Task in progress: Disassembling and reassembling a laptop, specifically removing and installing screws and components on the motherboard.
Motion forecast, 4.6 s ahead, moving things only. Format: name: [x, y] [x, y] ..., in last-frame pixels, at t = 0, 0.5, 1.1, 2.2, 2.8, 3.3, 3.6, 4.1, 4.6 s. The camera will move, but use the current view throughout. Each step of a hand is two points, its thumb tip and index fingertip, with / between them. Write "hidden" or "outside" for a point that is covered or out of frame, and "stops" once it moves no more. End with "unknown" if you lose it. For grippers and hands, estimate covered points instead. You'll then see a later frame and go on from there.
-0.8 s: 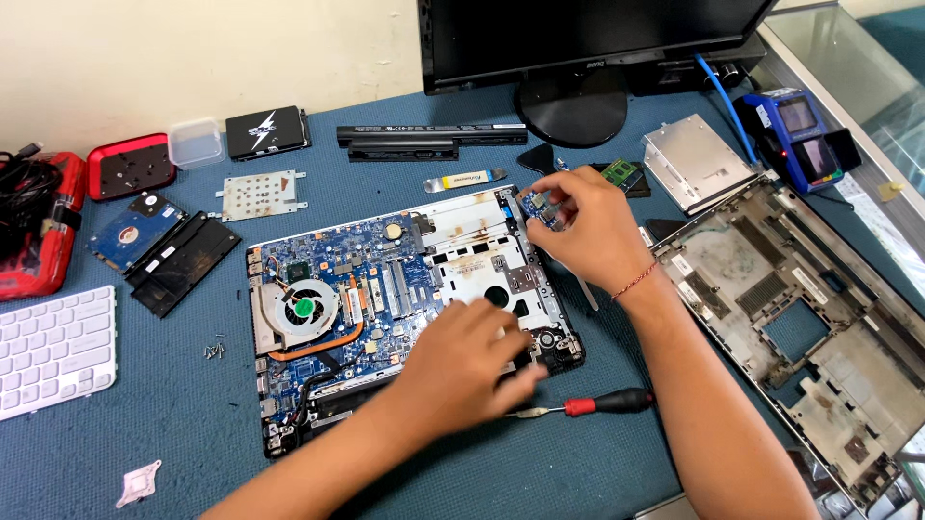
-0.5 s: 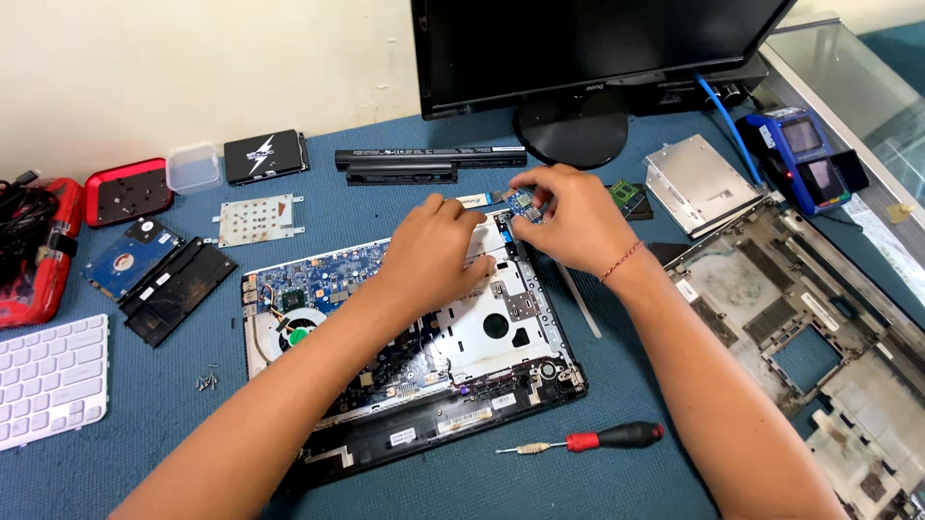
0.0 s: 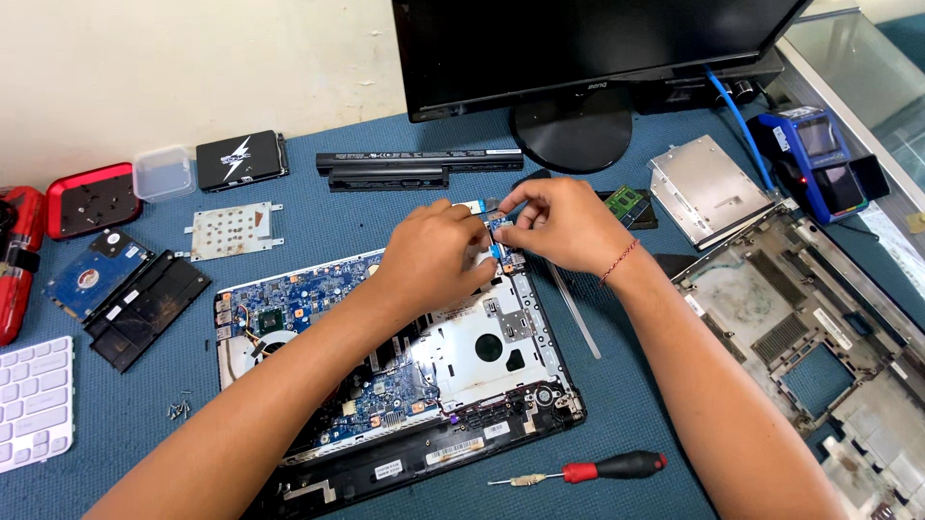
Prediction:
small blue circuit board: [502, 240] [511, 244] [545, 274] stops
red and black screwdriver: [581, 472] [581, 472] [581, 472] [677, 253] [668, 248] [683, 243] [684, 242] [685, 244] [674, 252]
left hand: [491, 261]/[478, 249] [491, 264]/[481, 251] [508, 269]/[498, 228] [516, 269]/[502, 223] [511, 265]/[507, 227] [554, 290]/[556, 261] [573, 286]/[569, 272] [565, 274]/[566, 271] [557, 272]/[561, 268]
right hand: [507, 237]/[503, 218] [510, 237]/[503, 220] [587, 245]/[580, 244] [746, 254]/[758, 226] [701, 226]/[722, 194] [742, 220]/[757, 192] [758, 223]/[769, 197] [761, 227]/[776, 198] [734, 233]/[761, 208]

